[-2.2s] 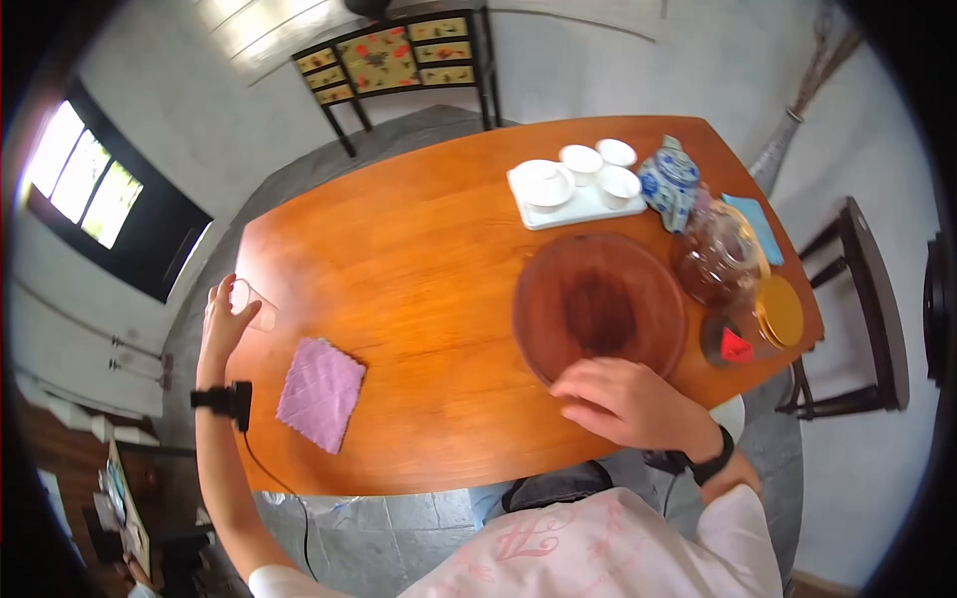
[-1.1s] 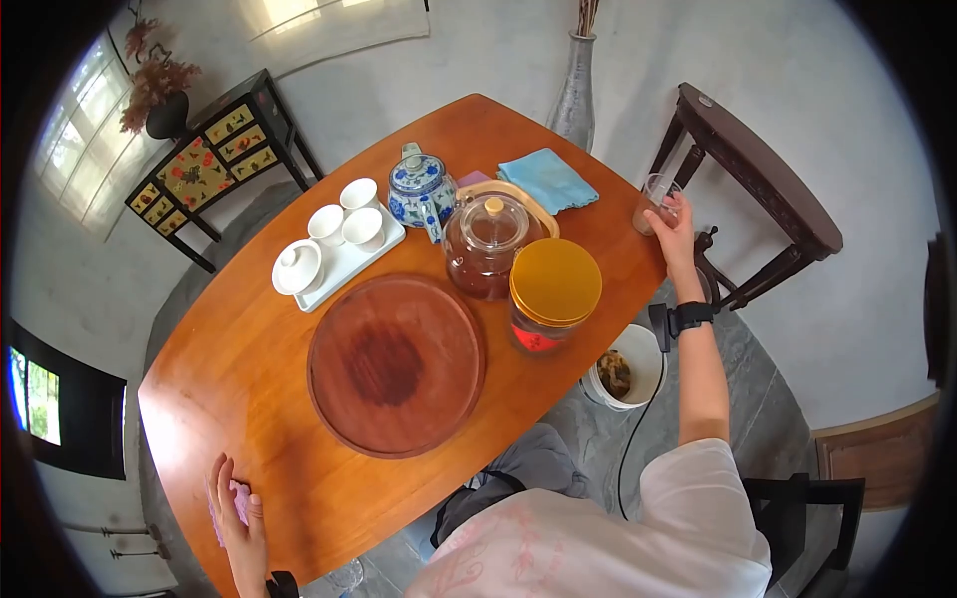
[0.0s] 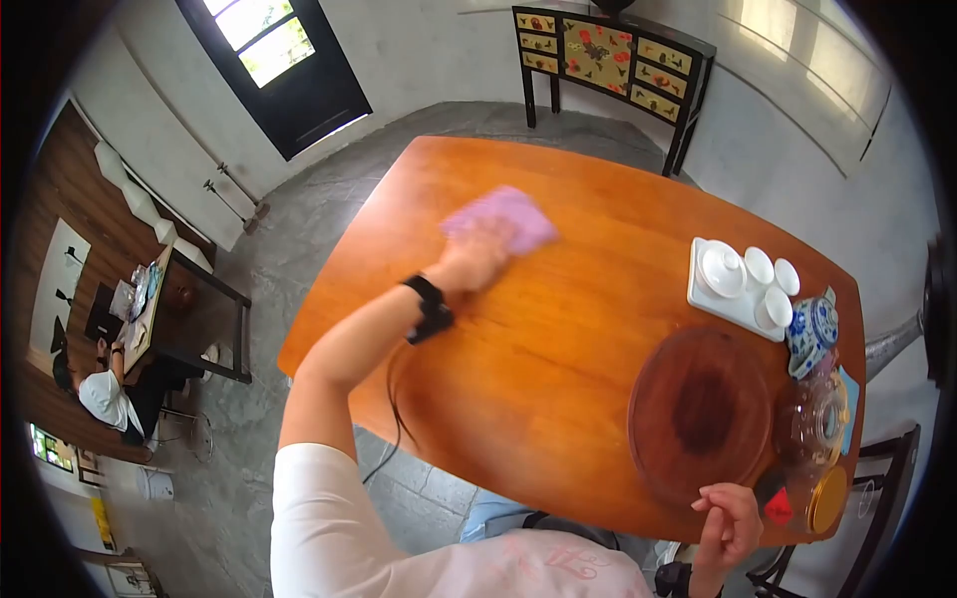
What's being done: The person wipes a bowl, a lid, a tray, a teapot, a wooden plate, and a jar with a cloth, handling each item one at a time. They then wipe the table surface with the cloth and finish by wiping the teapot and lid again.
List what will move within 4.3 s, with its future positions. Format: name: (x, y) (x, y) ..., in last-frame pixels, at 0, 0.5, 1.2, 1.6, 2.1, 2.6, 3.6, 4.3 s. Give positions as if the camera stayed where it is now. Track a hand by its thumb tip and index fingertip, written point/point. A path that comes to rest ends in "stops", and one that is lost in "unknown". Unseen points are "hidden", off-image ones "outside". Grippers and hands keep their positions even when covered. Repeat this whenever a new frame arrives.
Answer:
purple cleaning cloth: (499, 223) (481, 162) (418, 165) (552, 269) (424, 247) (345, 285) (336, 340) (641, 228)
left hand: (499, 259)/(507, 227) (507, 179)/(508, 174) (425, 193)/(429, 184) (545, 313)/(565, 275) (449, 284)/(435, 247) (366, 313)/(350, 285) (350, 375)/(346, 348) (651, 260)/(660, 242)
right hand: (719, 507)/(714, 498) (711, 436)/(706, 429) (682, 409)/(678, 403) (652, 429)/(647, 422) (629, 475)/(624, 468) (621, 514)/(621, 506) (650, 521)/(649, 515) (677, 484)/(680, 476)

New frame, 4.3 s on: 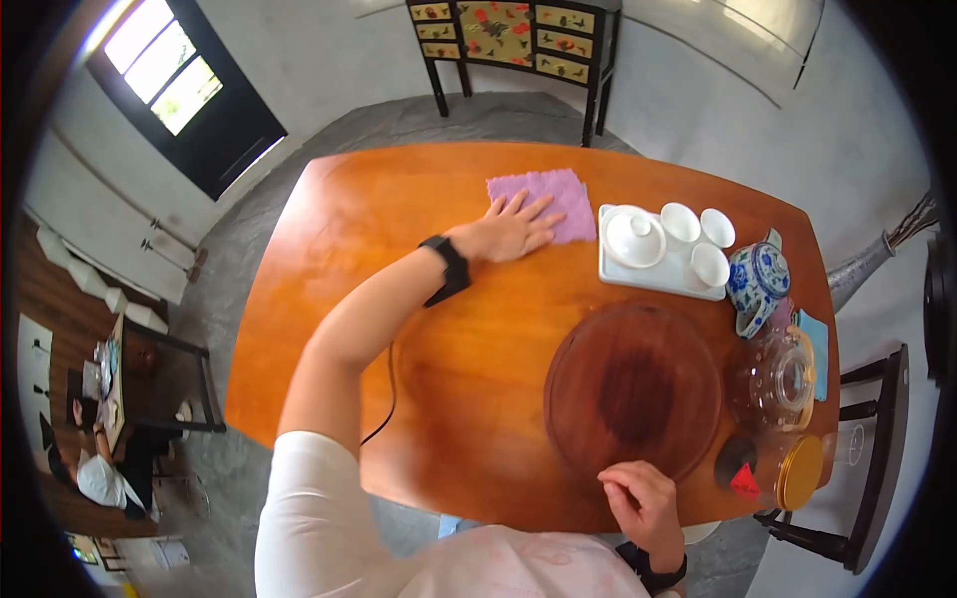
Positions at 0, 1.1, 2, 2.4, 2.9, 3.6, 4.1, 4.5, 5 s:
purple cleaning cloth: (541, 206) (454, 473) (468, 157) (354, 189) (235, 302) (240, 337) (424, 361) (237, 406) (272, 409)
left hand: (551, 242)/(562, 218) (435, 518)/(461, 491) (488, 191)/(508, 172) (371, 213)/(379, 200) (238, 307)/(246, 301) (237, 342)/(242, 339) (396, 409)/(419, 382) (244, 407)/(253, 385) (270, 456)/(269, 425)
right hand: (609, 485)/(609, 477) (641, 495)/(641, 486) (634, 495)/(625, 486) (608, 471)/(602, 462) (582, 497)/(577, 491) (563, 524)/(562, 514) (569, 534)/(567, 524) (551, 529)/(548, 518) (557, 530)/(554, 519)

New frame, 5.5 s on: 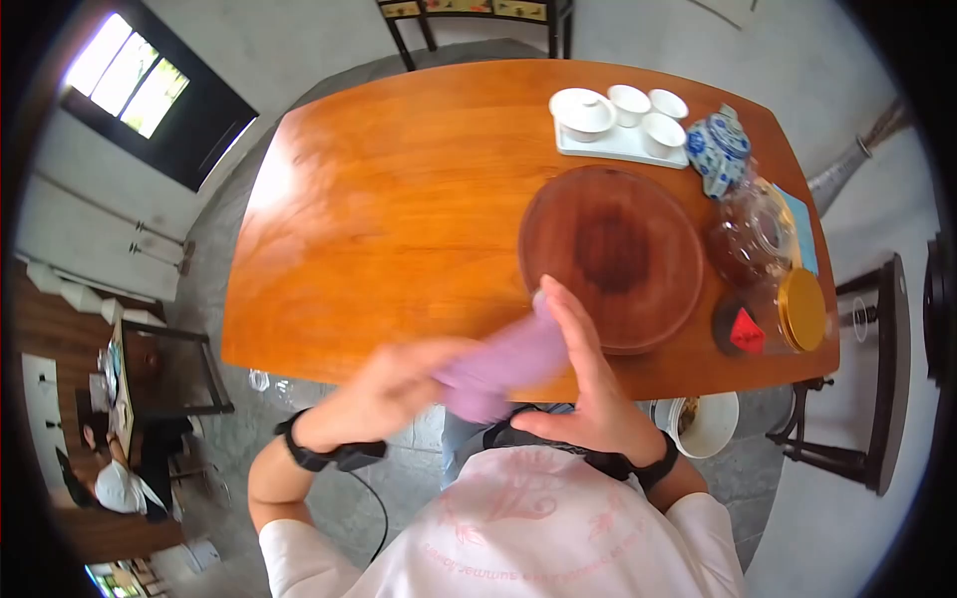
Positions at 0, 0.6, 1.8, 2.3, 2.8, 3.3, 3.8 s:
purple cleaning cloth: (501, 363) (670, 369) (628, 351) (628, 352) (854, 352) (815, 272) (831, 251)
round wooden plate: (612, 259) (613, 260) (441, 141) (446, 144) (465, 138) stops
left hand: (455, 386)/(478, 346) (541, 252)/(526, 259) (391, 177)/(400, 194) (400, 184)/(391, 220) (555, 243)/(537, 238) (506, 261)/(495, 259) (493, 231)/(484, 230)
right hand: (521, 399)/(542, 303) (669, 338)/(694, 318) (619, 323)/(620, 312) (623, 330)/(623, 321) (859, 304)/(855, 312) (803, 246)/(806, 250) (808, 206)/(814, 213)

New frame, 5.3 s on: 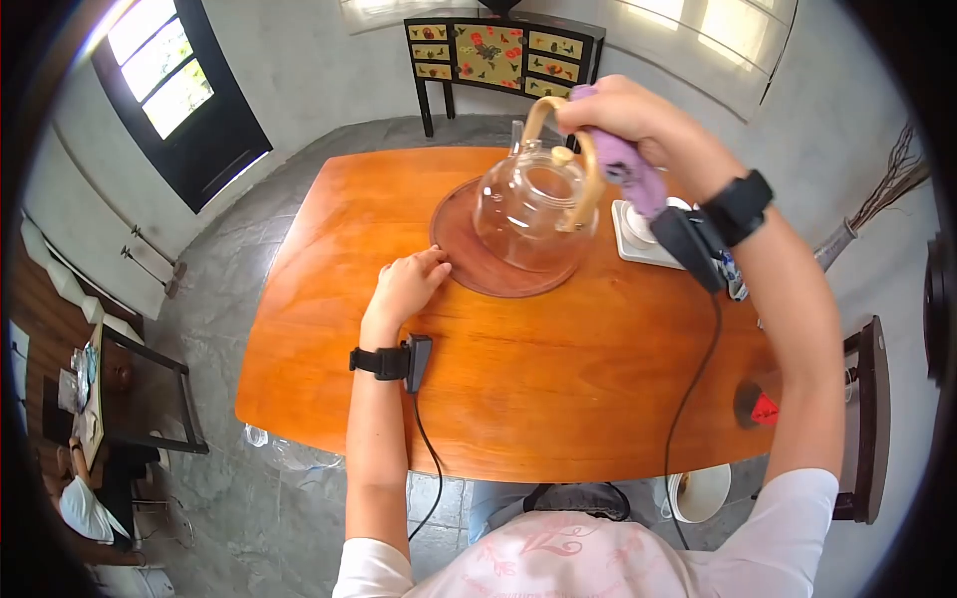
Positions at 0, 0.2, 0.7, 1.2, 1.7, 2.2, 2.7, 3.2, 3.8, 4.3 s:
purple cleaning cloth: (625, 164) (558, 166) (516, 178) (541, 209) (559, 205) (608, 277) (567, 297) (568, 300) (769, 457) (758, 456)
glass teapot with bamboo handle: (535, 205) (504, 197) (494, 203) (493, 209) (516, 201) (495, 207) (509, 208) stops
tea jar with gold lid: (760, 405) (760, 405) (760, 405) (760, 405) (760, 405) (760, 405) (760, 405) (760, 405) (760, 405) (766, 374)
left hand: (446, 266)/(442, 256) (445, 267)/(439, 253) (446, 268)/(440, 254) (446, 268)/(442, 259) (514, 203)/(502, 171) (445, 168)/(452, 169) (468, 163)/(478, 167) (451, 161)/(454, 164) (700, 340)/(701, 327) (786, 415)/(787, 329)
right hand: (559, 124)/(569, 128) (502, 127)/(510, 133) (492, 131)/(497, 133) (519, 151)/(521, 157) (537, 142)/(533, 150) (587, 233)/(585, 238) (544, 261)/(554, 227) (550, 264)/(559, 231) (760, 441)/(755, 431) (758, 439)/(781, 398)

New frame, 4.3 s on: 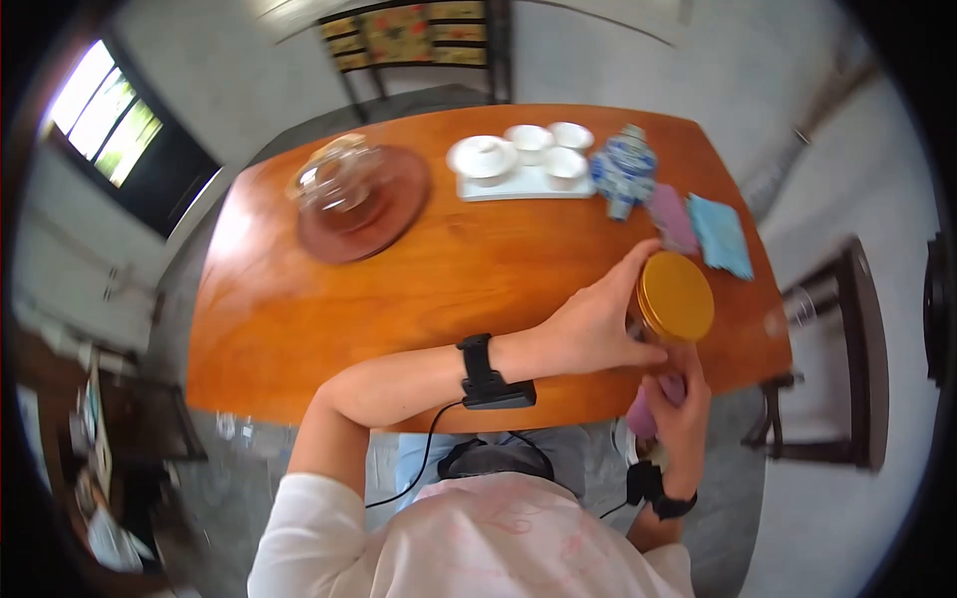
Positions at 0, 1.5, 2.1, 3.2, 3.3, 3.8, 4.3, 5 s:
purple cleaning cloth: (652, 408) (660, 273) (699, 329) (578, 358) (573, 359) (582, 360) (663, 287) (613, 214)
tea jar with gold lid: (667, 303) (234, 285) stops
blue and white porcelain teapot: (624, 169) (624, 169) (629, 178) (291, 316) (291, 313) (293, 311) (292, 298) (292, 298)
left hand: (659, 356)/(646, 238) (530, 244)/(539, 216) (623, 194)/(614, 213) (282, 355)/(298, 364) (282, 351)/(297, 360) (278, 352)/(294, 355) (331, 316)/(331, 304) (492, 201)/(493, 201)
right hand: (650, 386)/(677, 331) (642, 225)/(640, 222) (698, 292)/(694, 286) (570, 308)/(570, 298) (566, 310)/(567, 300) (578, 315)/(576, 305) (629, 239)/(636, 250) (585, 187)/(591, 185)

